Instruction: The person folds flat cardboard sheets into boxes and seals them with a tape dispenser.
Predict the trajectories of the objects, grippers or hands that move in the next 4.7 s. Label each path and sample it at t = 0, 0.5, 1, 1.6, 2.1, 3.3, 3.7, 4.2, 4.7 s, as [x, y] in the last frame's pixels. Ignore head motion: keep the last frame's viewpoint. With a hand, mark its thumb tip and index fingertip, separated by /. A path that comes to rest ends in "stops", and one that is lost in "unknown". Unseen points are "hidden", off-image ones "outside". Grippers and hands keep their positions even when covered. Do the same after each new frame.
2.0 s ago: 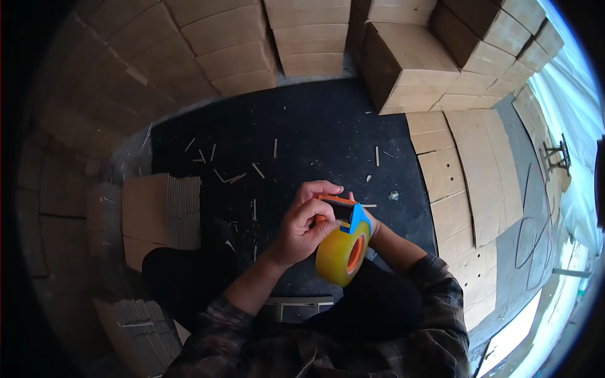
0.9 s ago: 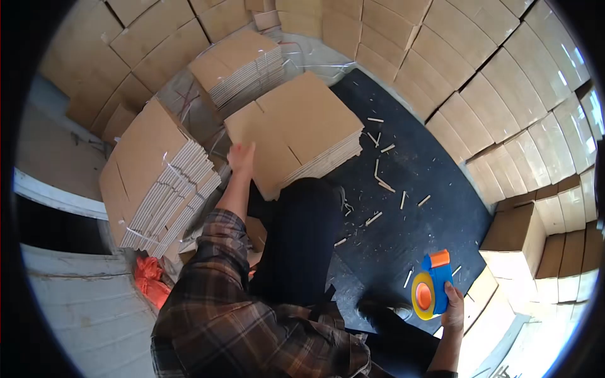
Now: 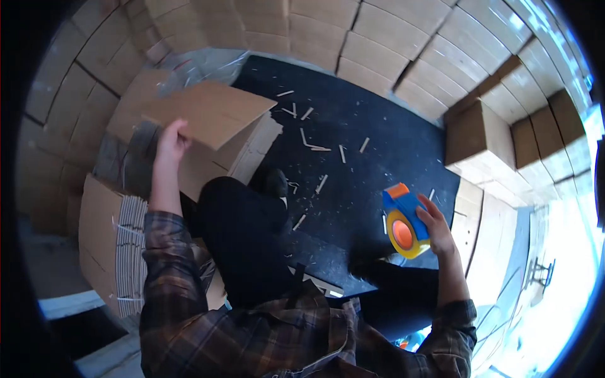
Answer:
blue and orange tape dispenser: [406, 221] [425, 214] [415, 221] [409, 215] [433, 238] [418, 239] stops
brown cardboard box: [210, 112] [369, 156] [383, 204] [381, 195] [371, 199] [370, 196] [369, 198] [366, 197] [362, 198]
left hand: [181, 120]/[182, 117] [349, 230]/[346, 217] [389, 225]/[383, 206] [384, 221]/[382, 204] [352, 199]/[349, 195] [366, 242]/[356, 238] [378, 225]/[365, 226] [400, 192]/[409, 166] [392, 185]/[386, 184]
right hand: [419, 207]/[419, 197] [430, 200]/[427, 194] [414, 194]/[412, 201] [400, 189]/[403, 191] [407, 218]/[409, 218] [399, 222]/[400, 225] stops

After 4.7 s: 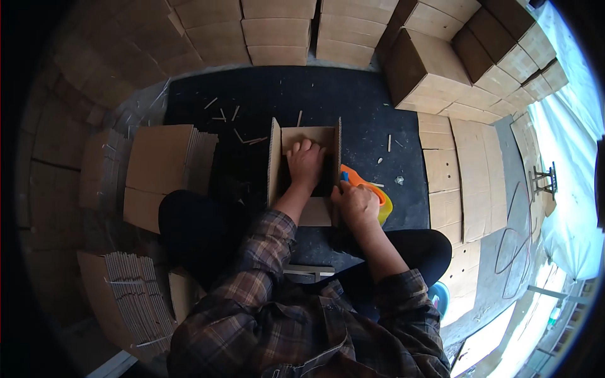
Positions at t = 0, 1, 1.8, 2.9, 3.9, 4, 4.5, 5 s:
blue and orange tape dispenser: [368, 194] [367, 195] [362, 174] [361, 170] [296, 138] stops
brown cardboard box: [305, 172] [301, 173] [295, 172] [299, 170] [298, 173] [297, 173] [287, 170] [287, 170]
left hand: [323, 148]/[318, 150] [332, 159]/[333, 163] [270, 165]/[254, 144] [309, 177]/[298, 156] [311, 183]/[303, 163] [310, 183]/[302, 165] [257, 134]/[276, 137] [263, 139]/[267, 140]
right hand: [335, 187]/[343, 190] [330, 189]/[337, 192] [323, 162]/[333, 164] [321, 164]/[327, 167] [296, 130]/[311, 125] [292, 125]/[314, 123] [288, 121]/[311, 124] [285, 124]/[306, 128]

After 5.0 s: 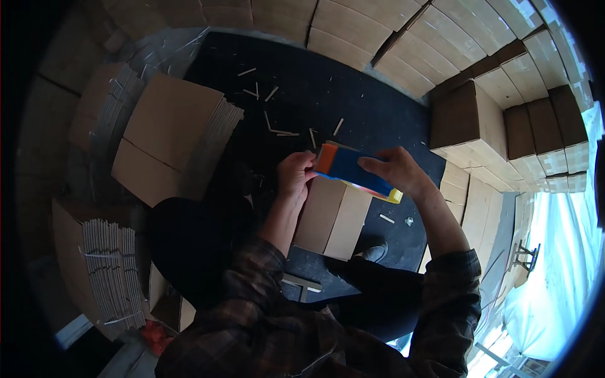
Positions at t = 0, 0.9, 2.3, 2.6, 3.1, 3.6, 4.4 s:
blue and orange tape dispenser: [357, 172] [360, 177] [371, 182] [415, 194] [427, 204] [404, 196] [403, 266]
brown cardboard box: [337, 207] [338, 202] [347, 206] [353, 205] [353, 202] [347, 203] [340, 204]
left hand: [313, 151]/[314, 153] [308, 165]/[297, 161] [363, 232]/[346, 192] [363, 232]/[352, 194] [364, 232]/[355, 194] [362, 232]/[352, 194] [364, 242]/[374, 239]
right hand: [359, 159]/[370, 165] [355, 161]/[371, 169] [357, 174]/[372, 170] [419, 192]/[424, 182] [430, 203]/[432, 200] [396, 185]/[403, 182] [418, 275]/[415, 257]

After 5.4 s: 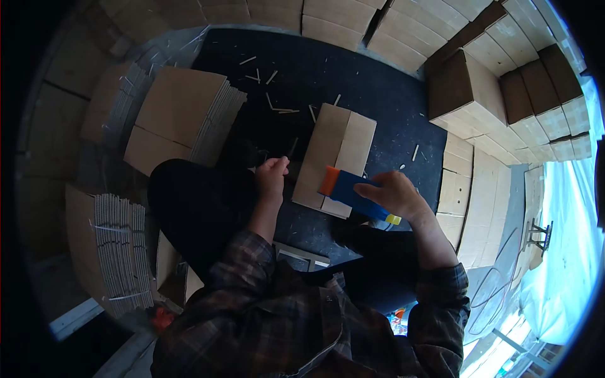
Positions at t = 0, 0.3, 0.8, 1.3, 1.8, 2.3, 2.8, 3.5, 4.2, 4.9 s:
blue and orange tape dispenser: [357, 194] [353, 191] [348, 188] [351, 189] [361, 196] [403, 209] [386, 199] [380, 201] [394, 129] [409, 190]
left hand: [285, 158]/[288, 161] [286, 160]/[288, 164] [291, 166]/[291, 162] [325, 202]/[311, 154] [326, 202]/[312, 153] [327, 200]/[315, 154] [327, 199]/[313, 153] [318, 187]/[313, 180] [311, 190]/[309, 197] [303, 147]/[290, 144]
right hand: [356, 187]/[370, 190] [347, 183]/[366, 190] [345, 178]/[367, 186] [347, 179]/[367, 186] [358, 189]/[372, 192] [409, 209]/[414, 206] [380, 189]/[391, 191] [357, 188]/[361, 191] [383, 125]/[393, 121] [408, 182]/[420, 187]

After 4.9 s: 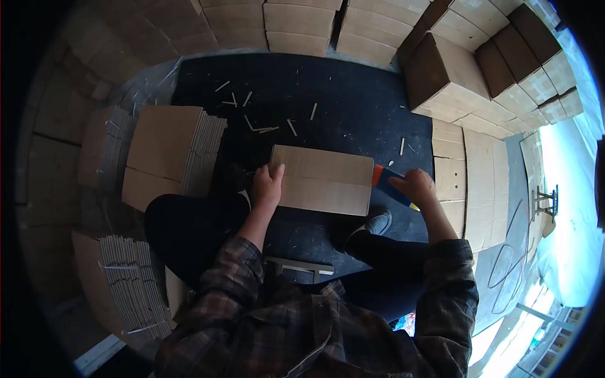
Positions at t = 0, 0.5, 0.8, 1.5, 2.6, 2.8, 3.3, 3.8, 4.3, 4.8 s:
blue and orange tape dispenser: [395, 187] [361, 192] [346, 193] [314, 185] [305, 178] [303, 180] [302, 178] [316, 181] [400, 191] [400, 191]
brown cardboard box: [320, 180] [319, 180] [319, 180] [319, 180] [319, 180] [317, 182] [306, 181] [317, 180] [323, 182] [326, 181]
left hand: [282, 165]/[271, 163] [292, 167]/[313, 172] [292, 175]/[314, 182] [257, 163]/[262, 165] [258, 167]/[261, 170] [272, 169]/[271, 169] [251, 169]/[271, 165] [276, 164]/[273, 159] [276, 164]/[273, 162] [355, 205]/[338, 167]
right hand: [392, 180]/[406, 182] [379, 187]/[379, 185] [355, 188]/[361, 183] [315, 181]/[329, 178] [293, 171]/[320, 171] [293, 171]/[320, 173] [293, 167]/[317, 171] [303, 179]/[327, 178] [400, 190]/[410, 187] [400, 188]/[409, 185]

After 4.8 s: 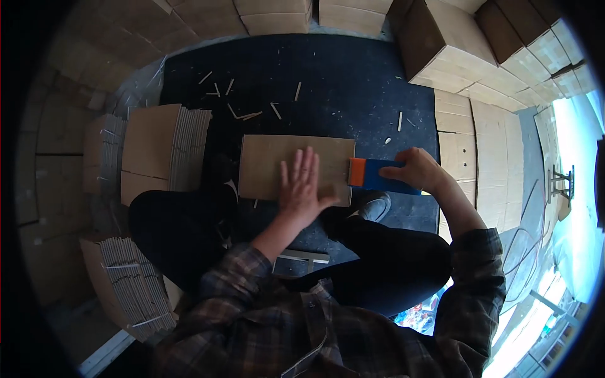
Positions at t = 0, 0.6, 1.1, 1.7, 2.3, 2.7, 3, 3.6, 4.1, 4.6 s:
blue and orange tape dispenser: [384, 177] [414, 181] [383, 173] [384, 178] [389, 184] [386, 189] [382, 187] [466, 183] [530, 99] [491, 87]
brown cardboard box: [296, 169] [302, 168] [300, 168] [298, 167] [294, 166] [292, 166] [294, 167] [361, 126] [486, 25] [476, 28]
left hand: [333, 193]/[310, 151] [357, 202]/[343, 156] unknown
right hand: [382, 174]/[397, 168] [416, 179]/[424, 176] [374, 170]/[390, 165] [356, 172]/[361, 169] [344, 187]/[359, 168] [343, 187]/[355, 172] [340, 188]/[352, 173] [424, 171]/[433, 155] [522, 79]/[530, 78] [492, 79]/[503, 71]

